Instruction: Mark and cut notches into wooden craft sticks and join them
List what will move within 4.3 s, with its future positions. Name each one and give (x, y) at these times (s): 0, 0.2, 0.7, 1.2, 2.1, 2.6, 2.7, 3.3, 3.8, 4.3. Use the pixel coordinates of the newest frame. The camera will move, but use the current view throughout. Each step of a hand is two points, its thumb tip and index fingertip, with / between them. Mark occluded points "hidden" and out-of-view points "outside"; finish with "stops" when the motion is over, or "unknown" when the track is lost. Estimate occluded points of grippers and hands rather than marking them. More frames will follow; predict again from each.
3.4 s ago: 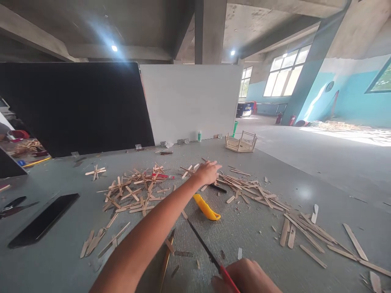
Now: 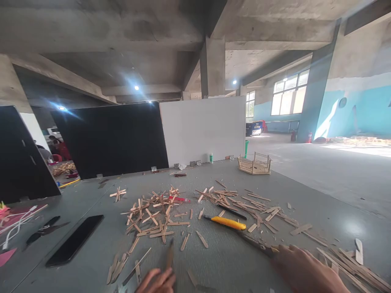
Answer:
red-handled scissors: (266, 250) (267, 249) (270, 252) (274, 256) stops
black pen: (233, 212) (233, 212) (233, 212) (227, 227) (207, 271) stops
right hand: (279, 254)/(278, 266) (281, 254)/(278, 266) (252, 227)/(242, 227) unknown

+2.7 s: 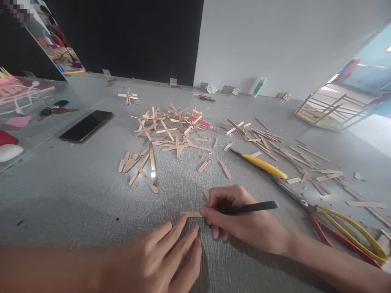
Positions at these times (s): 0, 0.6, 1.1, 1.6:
right hand: (199, 218)/(213, 222) (201, 206)/(220, 221) (200, 210)/(221, 224) (199, 209)/(220, 222)

